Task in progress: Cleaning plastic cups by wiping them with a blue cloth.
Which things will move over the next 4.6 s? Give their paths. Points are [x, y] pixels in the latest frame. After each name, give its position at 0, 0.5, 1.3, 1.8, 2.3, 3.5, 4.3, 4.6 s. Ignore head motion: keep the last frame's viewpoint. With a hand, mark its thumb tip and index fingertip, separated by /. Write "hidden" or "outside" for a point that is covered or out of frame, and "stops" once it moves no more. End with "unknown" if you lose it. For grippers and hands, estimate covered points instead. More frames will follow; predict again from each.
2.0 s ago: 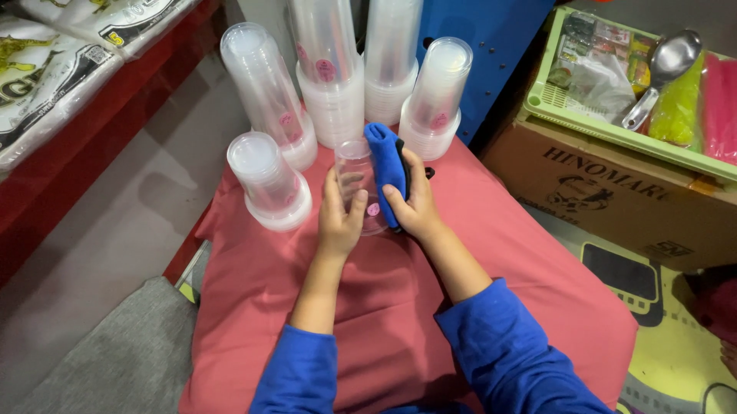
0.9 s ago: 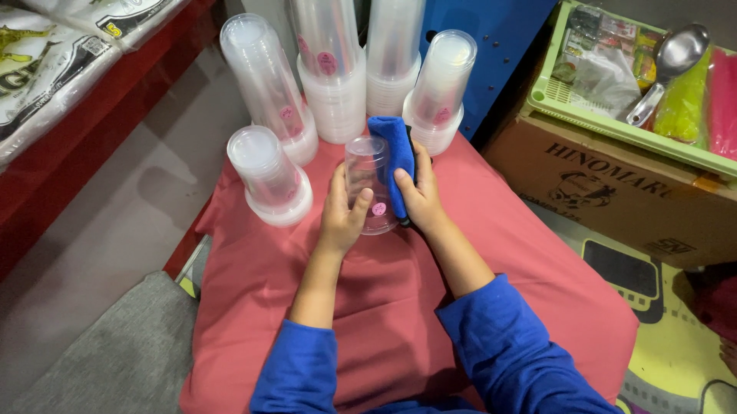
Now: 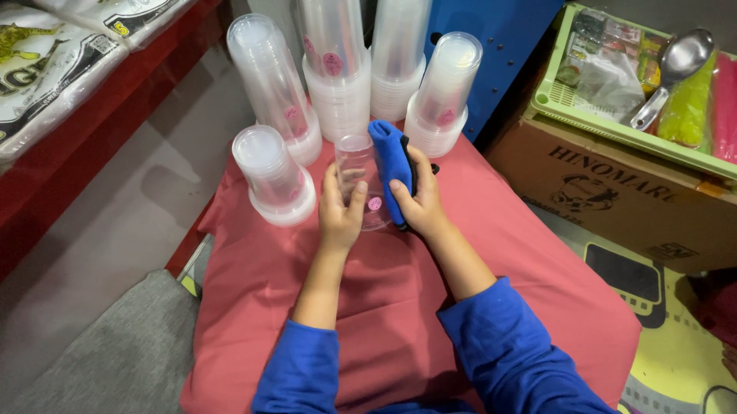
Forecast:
clear plastic cup: [363, 183] [370, 188] [362, 181] [362, 182] [361, 182] [362, 180] [365, 176] [364, 166]
blue cloth with black trim: [393, 170] [397, 169] [391, 169] [390, 168] [392, 167] [395, 165] [393, 162] [392, 148]
left hand: [361, 183]/[342, 157] [373, 188]/[352, 155] [360, 184]/[342, 158] [361, 179]/[344, 156] [358, 177]/[344, 155] [358, 176]/[347, 155] [362, 171]/[351, 152] [357, 159]/[353, 139]
right hand: [393, 178]/[404, 144] [401, 176]/[407, 144] [390, 173]/[400, 140] [391, 170]/[399, 139] [391, 169]/[401, 138] [396, 164]/[402, 136] [393, 158]/[393, 133] [390, 142]/[384, 121]

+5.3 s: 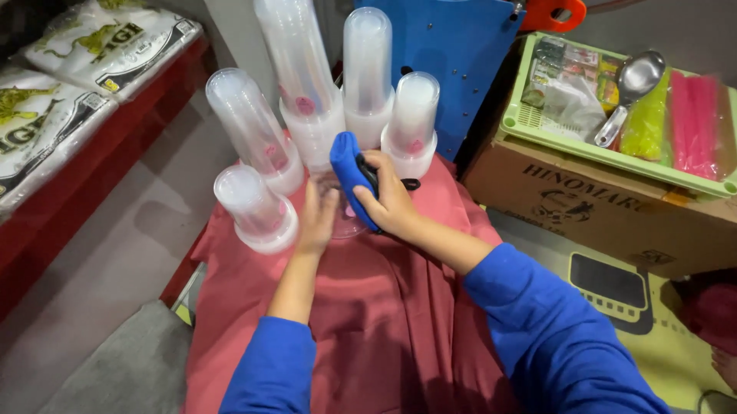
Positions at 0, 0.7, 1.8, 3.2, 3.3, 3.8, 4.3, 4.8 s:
clear plastic cup: [341, 205] [349, 211] [349, 224] [338, 205] [346, 207] [335, 206] [339, 207] [344, 208]
blue cloth with black trim: [356, 179] [339, 170] [345, 192] [352, 185] [360, 182] [354, 183] [355, 182] [360, 181]
left hand: [332, 188]/[329, 172] [359, 207]/[327, 175] [369, 221]/[355, 188] [343, 200]/[326, 172] [348, 206]/[332, 175] [324, 191]/[326, 172] [341, 202]/[323, 176] [337, 205]/[333, 182]
right hand: [354, 185]/[360, 155] [339, 187]/[335, 146] [332, 194]/[324, 156] [355, 174]/[354, 146] [370, 163]/[361, 147] [356, 171]/[351, 149] [360, 168]/[352, 145] [368, 163]/[358, 146]

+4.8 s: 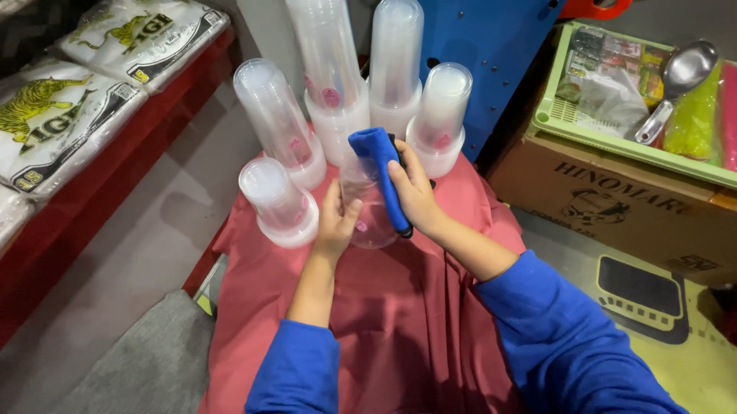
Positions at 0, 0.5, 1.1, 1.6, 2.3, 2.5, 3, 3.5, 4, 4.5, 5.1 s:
clear plastic cup: [366, 205] [367, 203] [369, 202] [370, 201] [370, 203] [370, 195] [371, 189] [368, 188] [367, 199] [364, 196] [362, 194]
blue cloth with black trim: [385, 177] [389, 176] [388, 179] [393, 179] [397, 176] [401, 175] [401, 174] [399, 176] [391, 184] stops
left hand: [360, 201]/[356, 177] [336, 183]/[357, 169] [388, 212]/[358, 169] [368, 200]/[358, 169] [361, 198]/[360, 169] [353, 190]/[360, 179] [346, 181]/[367, 171] [341, 179]/[355, 173] [375, 208]/[353, 170] [352, 190]/[351, 170] [349, 185]/[351, 164]
right hand: [393, 159]/[383, 141] [398, 157]/[394, 136] [395, 161]/[389, 139] [399, 157]/[389, 142] [402, 156]/[392, 140] [413, 154]/[402, 135] [411, 154]/[403, 138] [408, 158]/[400, 140] [393, 173]/[386, 147] [398, 169]/[390, 147] [392, 171]/[390, 146]

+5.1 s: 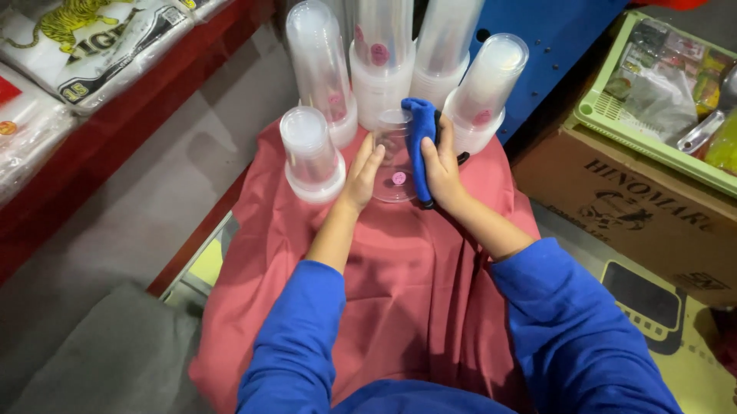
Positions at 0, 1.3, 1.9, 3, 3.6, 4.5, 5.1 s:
left hand: [383, 145]/[386, 124] [373, 142]/[384, 128] [385, 148]/[379, 119] [393, 157]/[387, 125] [394, 153]/[389, 128] [399, 159]/[390, 125] [384, 149]/[389, 123]
right hand: [431, 136]/[433, 109] [440, 133]/[442, 107] [436, 127]/[430, 106] [434, 126]/[430, 105] [439, 124]/[433, 106] [439, 125]/[435, 104] [441, 122]/[443, 99]

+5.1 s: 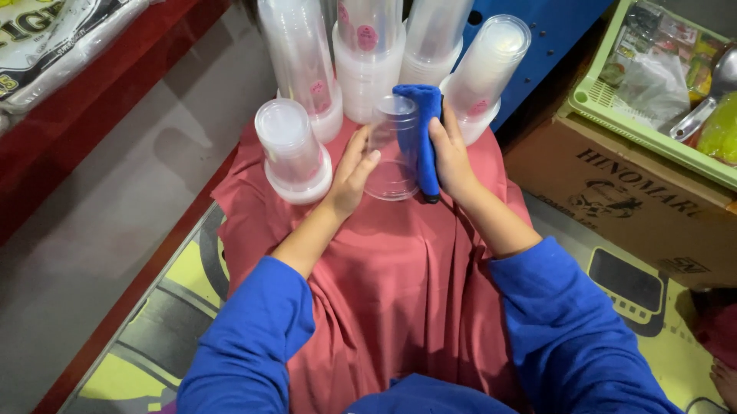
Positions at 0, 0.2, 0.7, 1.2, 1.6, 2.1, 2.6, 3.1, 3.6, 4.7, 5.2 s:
clear plastic cup: [393, 148] [390, 150] [388, 151] [388, 153] [387, 156] [393, 166] [392, 164] [392, 168] [399, 162] [376, 149] [516, 77]
blue cloth with black trim: [426, 139] [423, 139] [422, 141] [420, 142] [421, 144] [408, 137] [401, 136] [406, 145] [425, 131] [432, 176] [432, 176]
left hand: [373, 148]/[377, 118] [369, 147]/[376, 124] [377, 152]/[374, 126] [372, 148]/[378, 122] [397, 161]/[377, 126] [407, 184]/[386, 132] [415, 186]/[380, 130] [410, 188]/[382, 135] [412, 177]/[387, 130] [389, 174]/[354, 121] [400, 193]/[389, 155]
right hand: [433, 116]/[434, 91] [427, 121]/[426, 95] [428, 124]/[425, 98] [425, 124]/[421, 99] [428, 126]/[423, 101] [399, 147]/[407, 99] [388, 140]/[396, 92] [391, 158]/[396, 104] [408, 122]/[424, 82] [383, 206]/[384, 119] [462, 125]/[569, 94]

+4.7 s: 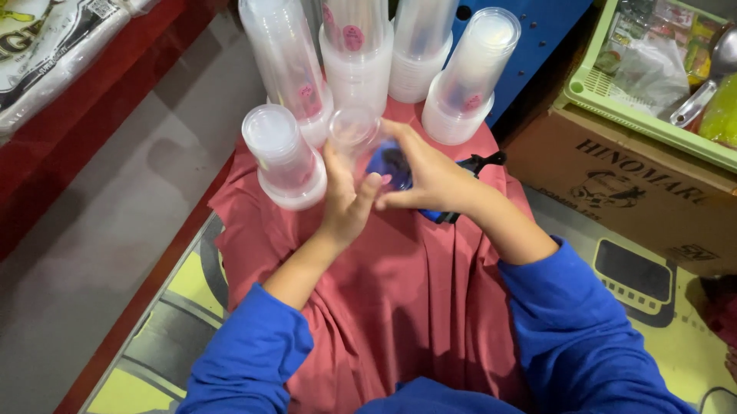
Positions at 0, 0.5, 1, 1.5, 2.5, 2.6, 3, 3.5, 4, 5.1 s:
clear plastic cup: [366, 152] [505, 71] [496, 46] [488, 56] [477, 60] stops
short stack of plastic cups: [283, 156] [283, 156] [283, 156] [283, 156] [283, 152] [284, 152] [307, 157] [338, 158] [342, 153] [343, 149]
left hand: [380, 177]/[343, 124] [393, 196]/[379, 158] [402, 195]/[399, 160] [404, 202]/[403, 175] [313, 164]/[230, 136] [316, 166]/[234, 136] [334, 176]/[271, 131] [361, 214]/[295, 121] [358, 215]/[304, 127] [358, 201]/[300, 125]
right hand: [377, 209]/[373, 121] [453, 122]/[560, 86] [477, 67]/[552, 25] [460, 93]/[512, 53] [458, 104]/[503, 62] [462, 105]/[515, 62] [392, 159]/[400, 126] [349, 195]/[355, 125] [352, 187]/[357, 136] [347, 183]/[362, 127]

